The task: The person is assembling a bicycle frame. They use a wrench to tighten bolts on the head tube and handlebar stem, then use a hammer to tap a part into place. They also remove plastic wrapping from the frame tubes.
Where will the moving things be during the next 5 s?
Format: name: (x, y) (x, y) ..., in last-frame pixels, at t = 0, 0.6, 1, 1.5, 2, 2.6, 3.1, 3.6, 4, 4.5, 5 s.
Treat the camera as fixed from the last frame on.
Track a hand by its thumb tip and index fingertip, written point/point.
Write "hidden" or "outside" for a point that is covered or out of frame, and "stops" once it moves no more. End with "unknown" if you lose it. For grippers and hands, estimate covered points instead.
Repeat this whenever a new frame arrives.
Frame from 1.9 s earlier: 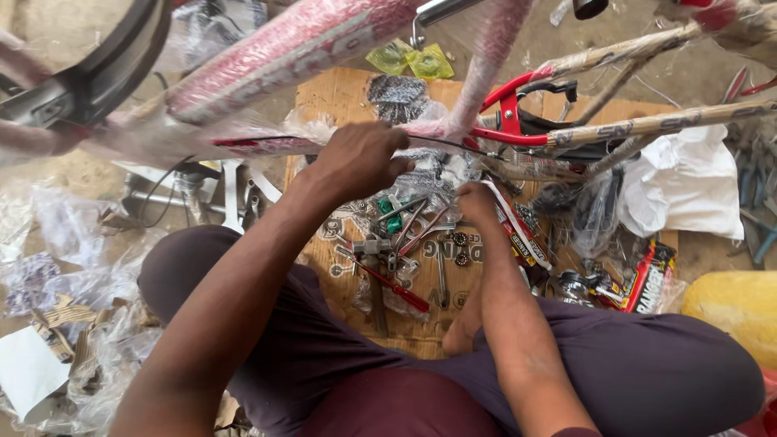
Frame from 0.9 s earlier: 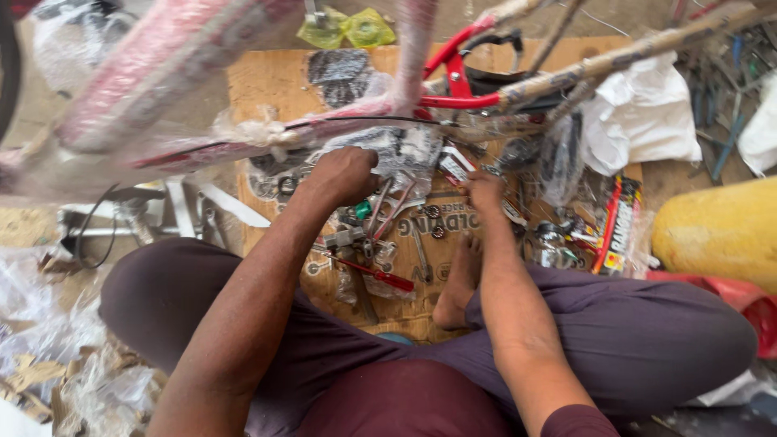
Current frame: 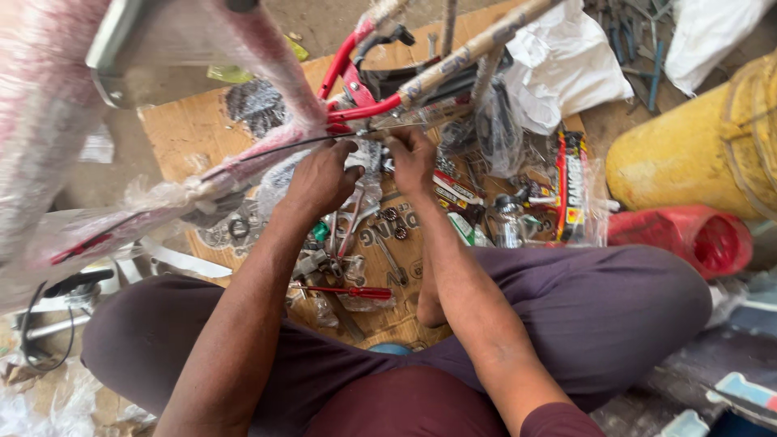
black chainring with crank: (500, 131) (505, 168) (496, 173) (351, 231) (318, 241) (321, 268) (306, 260) hidden hidden hidden hidden
clear plastic bag: (500, 136) (503, 165) (493, 150) (344, 218) (298, 230) (310, 240) (306, 222) (318, 214) (319, 220) (290, 208) (311, 218)
left hand: (362, 172)/(354, 151) (330, 195)/(323, 177) (341, 189)/(333, 159) (295, 212)/(324, 188) (222, 202)/(275, 176) (304, 222)/(328, 200) (323, 227)/(333, 217) (304, 221)/(295, 192) (304, 207)/(295, 185) (289, 187)/(274, 166) (291, 198)/(283, 170)
right hand: (394, 142)/(394, 138) (491, 84)/(501, 74) (476, 150)/(482, 139) (343, 153)/(334, 120) (257, 177)/(230, 145) (274, 124)/(273, 124) (312, 106)/(303, 106) (308, 151)/(308, 138) (310, 185)/(301, 180) (290, 182)/(296, 193) (294, 201)/(309, 204)

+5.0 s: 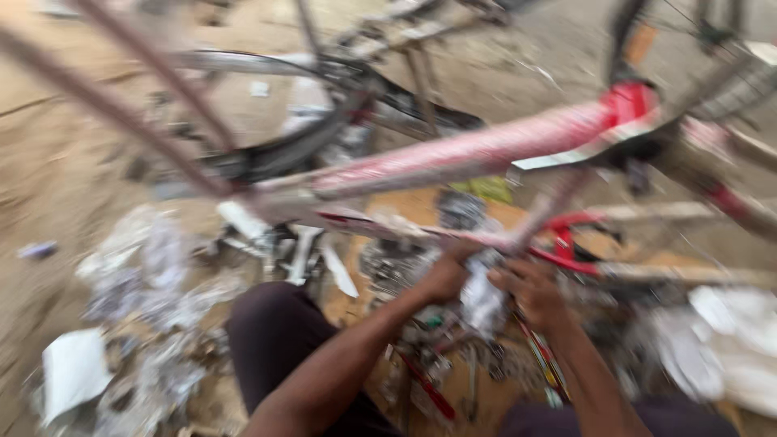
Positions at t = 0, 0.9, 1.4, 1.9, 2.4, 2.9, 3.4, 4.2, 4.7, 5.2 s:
black chainring with crank: hidden hidden hidden (461, 306) (447, 330) hidden hidden (445, 366) stops
clear plastic bag: (482, 295) (462, 282) (502, 279) (461, 272) (453, 310) (456, 296) (482, 271) (337, 279) (356, 291) (356, 291)
black crank arm: hidden hidden hidden hidden hidden hidden hidden (402, 276) (429, 274) (462, 272)
left hand: (486, 273)/(495, 253) (474, 282)/(475, 272) (479, 287)/(483, 280) (453, 228)/(466, 238) (448, 300)/(440, 311) (440, 299)/(428, 309) (456, 250)/(454, 255) (398, 244)/(391, 222) (430, 268)/(434, 264) (471, 279)/(461, 277)
right hand: (494, 277)/(497, 286) (495, 275)/(519, 283) (577, 249)/(550, 264) (502, 304)/(491, 294) (483, 297)/(479, 304) (487, 286)/(490, 300) (513, 249)/(505, 248) (435, 291)/(430, 289) (409, 275)/(419, 266) (495, 266)/(495, 266)

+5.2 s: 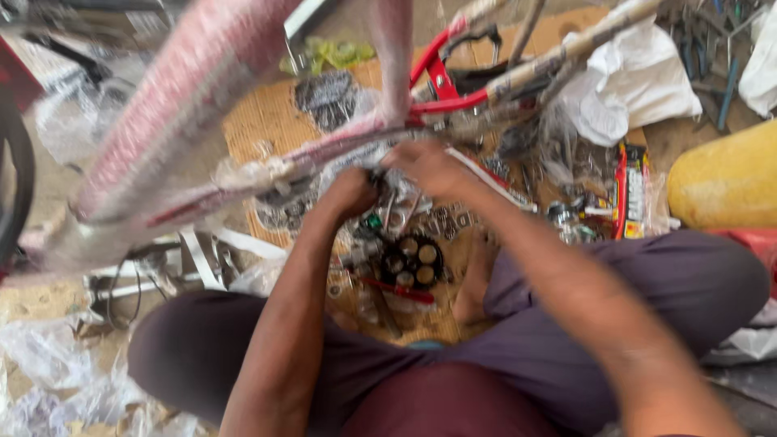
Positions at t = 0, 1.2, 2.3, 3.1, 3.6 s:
black crank arm: (370, 185) (388, 170) (397, 169) (418, 169) (407, 163)
left hand: (382, 187)/(373, 189) (389, 178)/(386, 179) (401, 188)/(399, 175) (431, 183)/(431, 180) (422, 176)/(414, 175)
right hand: (394, 161)/(396, 160) (467, 165)/(464, 171) (432, 218)/(438, 211) (441, 189)/(433, 180) (444, 178)/(436, 173)

